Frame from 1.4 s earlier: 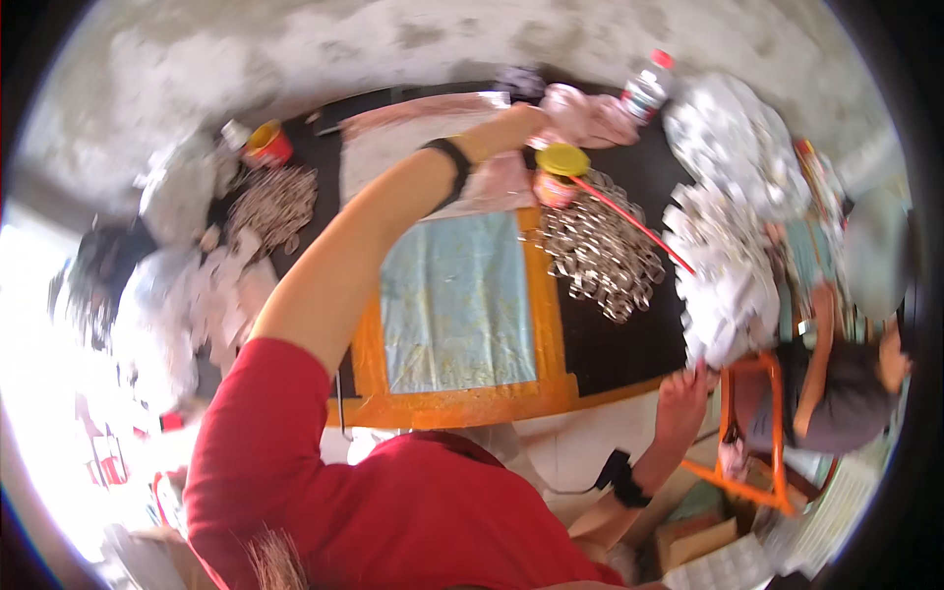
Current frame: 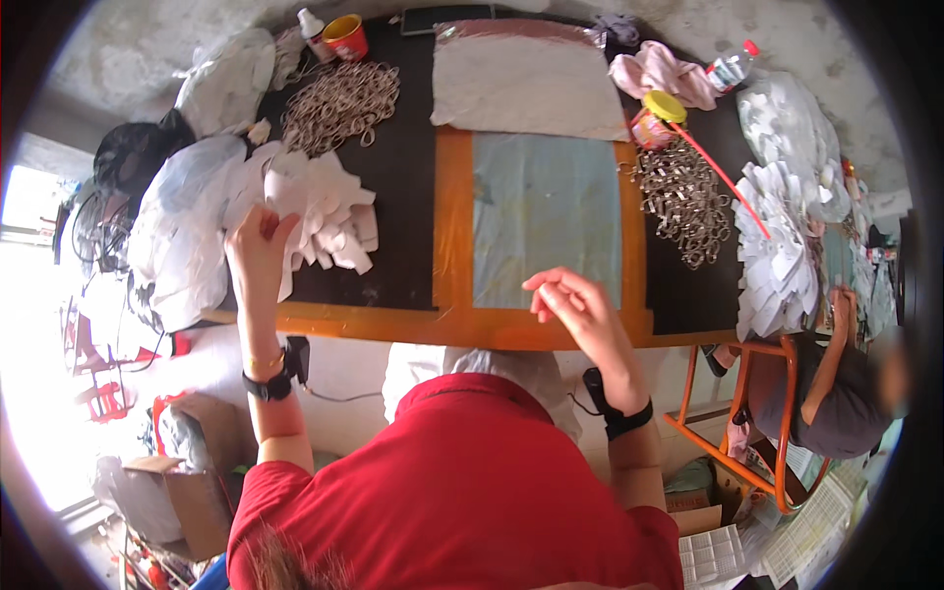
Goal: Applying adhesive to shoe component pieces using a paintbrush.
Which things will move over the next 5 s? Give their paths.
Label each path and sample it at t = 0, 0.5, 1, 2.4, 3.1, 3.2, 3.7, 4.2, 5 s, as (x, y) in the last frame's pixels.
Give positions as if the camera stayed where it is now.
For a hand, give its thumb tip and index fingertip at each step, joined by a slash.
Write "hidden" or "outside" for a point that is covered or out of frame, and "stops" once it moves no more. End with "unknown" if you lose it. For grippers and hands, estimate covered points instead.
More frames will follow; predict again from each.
white notched shoe piece: (283, 189) (515, 236) (542, 230) (542, 230) (542, 230) (542, 230) (542, 230) (542, 230) (530, 225)
red paintbrush: (723, 177) (723, 177) (723, 177) (727, 150) (749, 176) (741, 175) (728, 180) (722, 160) (601, 250)
left hand: (291, 217)/(273, 226) (554, 297)/(546, 301) (665, 125)/(666, 108) (650, 118)/(665, 100) (645, 119)/(638, 108) (629, 182)/(639, 155) (633, 161)/(647, 143) (533, 299)/(551, 265) (479, 259)/(481, 233)
right hand: (544, 288)/(527, 288) (571, 242)/(560, 246) (702, 188)/(698, 177) (708, 135)/(701, 132) (748, 162)/(731, 158) (747, 167)/(731, 163) (738, 177)/(726, 171) (743, 192)/(733, 178) (627, 258)/(609, 240)

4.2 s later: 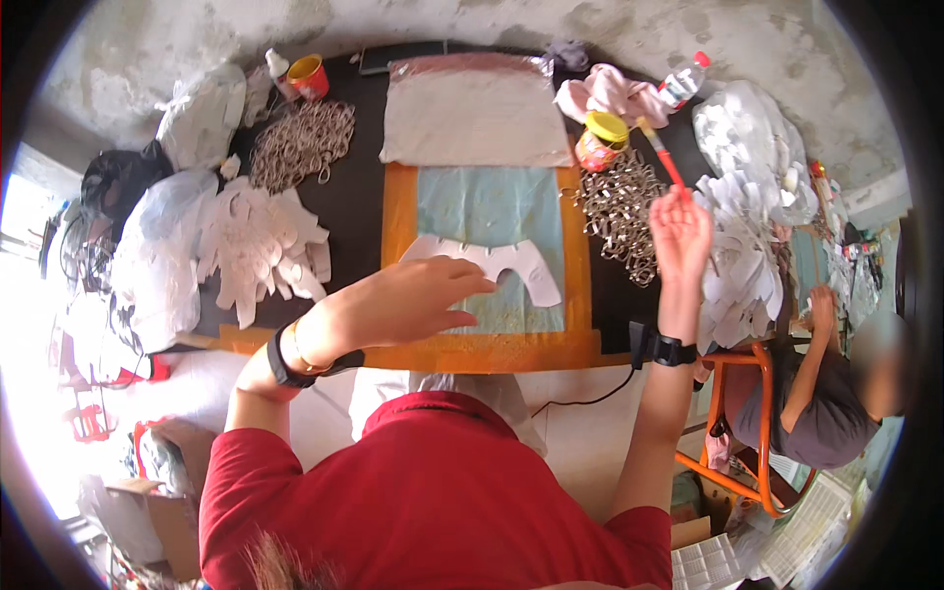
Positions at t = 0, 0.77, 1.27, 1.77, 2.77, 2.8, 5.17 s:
white notched shoe piece: (484, 257) (477, 249) (464, 274) stops
red paintbrush: (673, 173) (533, 269) (530, 292) (512, 294) stops
left hand: (471, 320)/(488, 287) (426, 283)/(428, 259) (427, 338)/(424, 311) (437, 330)/(435, 291) (434, 326)/(434, 290) (434, 326)/(434, 291) (426, 320)/(429, 294)
right hand: (695, 203)/(686, 190) (565, 276)/(549, 260) (558, 297)/(545, 283) (535, 300)/(524, 286) (530, 293)/(520, 284) (530, 293)/(520, 283) (526, 303)/(519, 293)

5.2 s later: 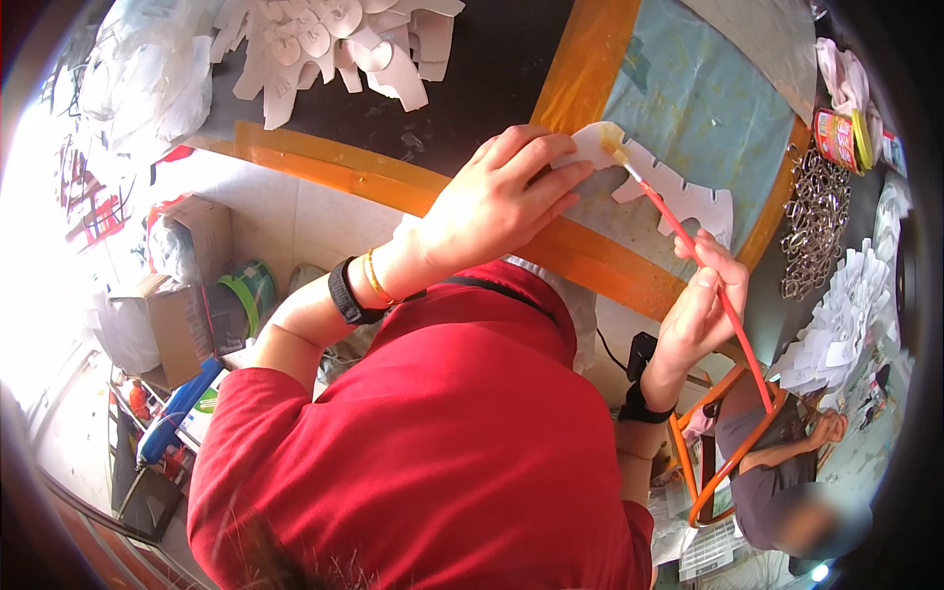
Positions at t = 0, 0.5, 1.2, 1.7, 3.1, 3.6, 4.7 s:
red paintbrush: (702, 261) (701, 258) (696, 259) (712, 266) (701, 251) (714, 270) (850, 320)
right hand: (708, 269)/(705, 248) (704, 257)/(699, 239) (703, 268)/(702, 247) (721, 277)/(719, 257) (704, 255)/(701, 235) (721, 278)/(719, 259) (855, 342)/(851, 324)

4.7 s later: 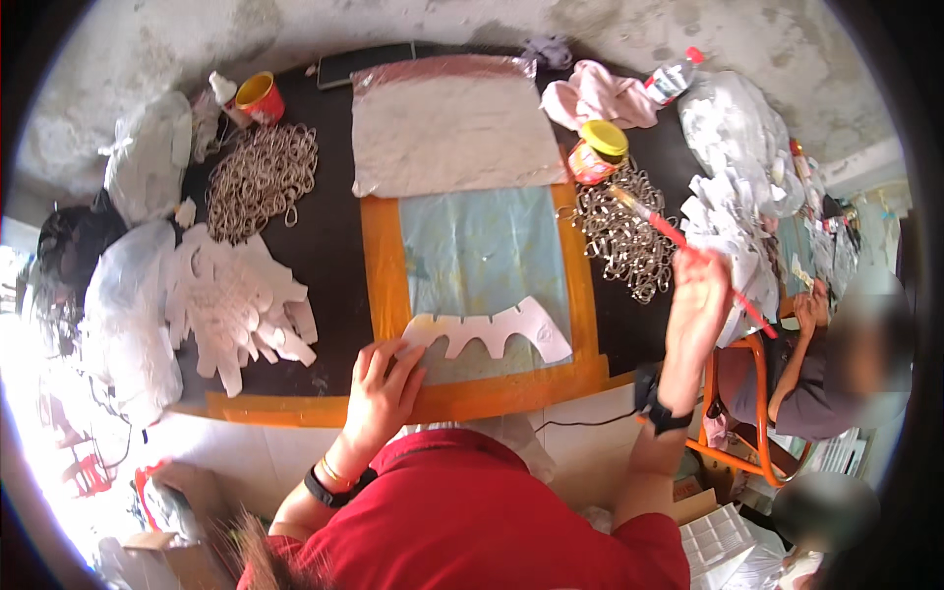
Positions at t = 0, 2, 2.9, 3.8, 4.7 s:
red paintbrush: (692, 254) (666, 209) (560, 344) (545, 339) (554, 343)
right hand: (710, 258)/(695, 254) (674, 214)/(670, 203) (584, 344)/(569, 334) (557, 336)/(546, 332) (567, 342)/(555, 337)

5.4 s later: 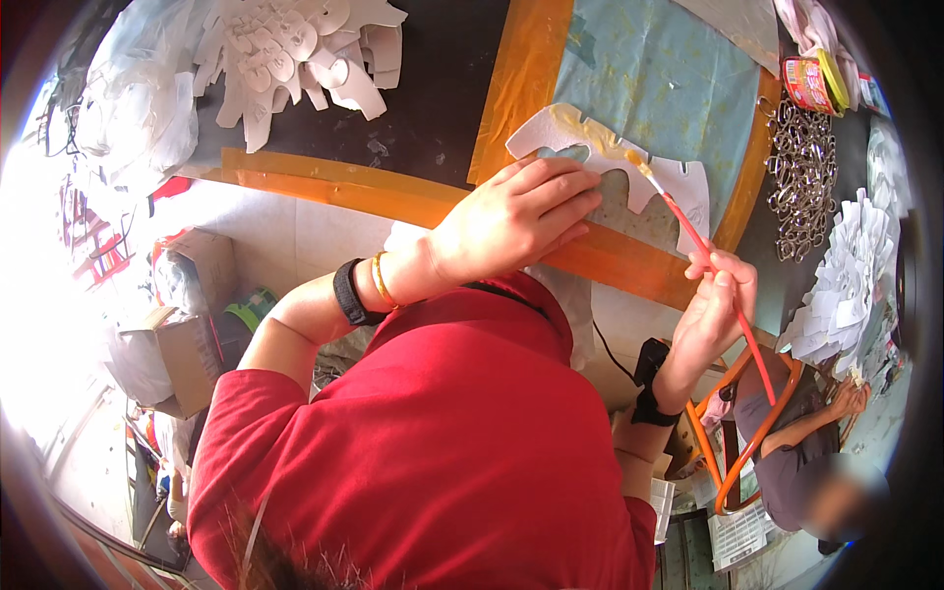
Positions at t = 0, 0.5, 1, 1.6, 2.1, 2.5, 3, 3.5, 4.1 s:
red paintbrush: (710, 261) (708, 256) (698, 257) (705, 261) (709, 269) (680, 290) (679, 285) (675, 276) (688, 296)
right hand: (722, 271)/(711, 255) (716, 263)/(710, 247) (709, 264)/(700, 249) (713, 268)/(705, 252) (717, 277)/(711, 261) (679, 289)/(677, 277) (676, 279)/(675, 271) (672, 275)/(672, 266) (688, 290)/(685, 281)

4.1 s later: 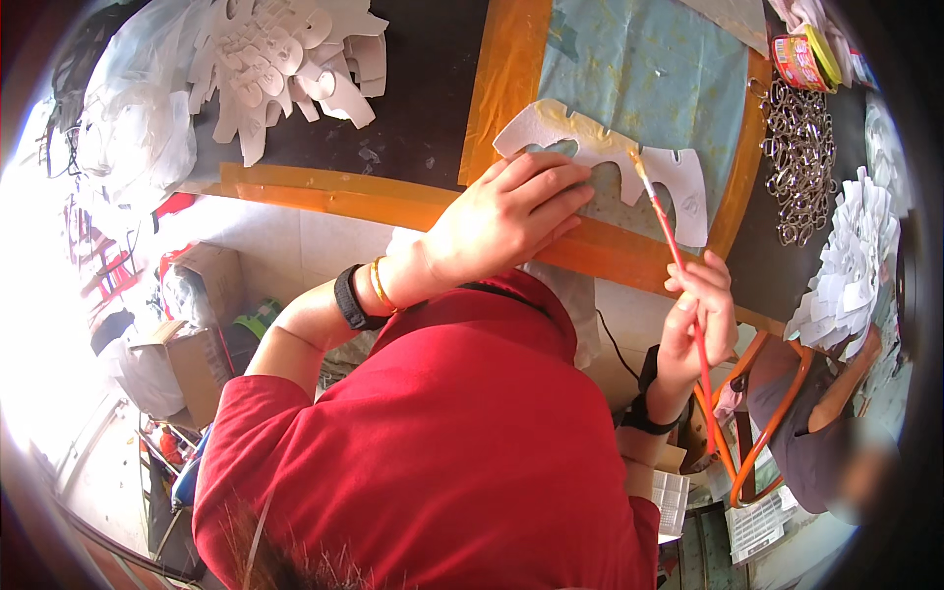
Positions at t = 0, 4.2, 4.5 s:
right hand: (687, 281)/(684, 271) (674, 304)/(677, 294) (684, 298)/(687, 288)

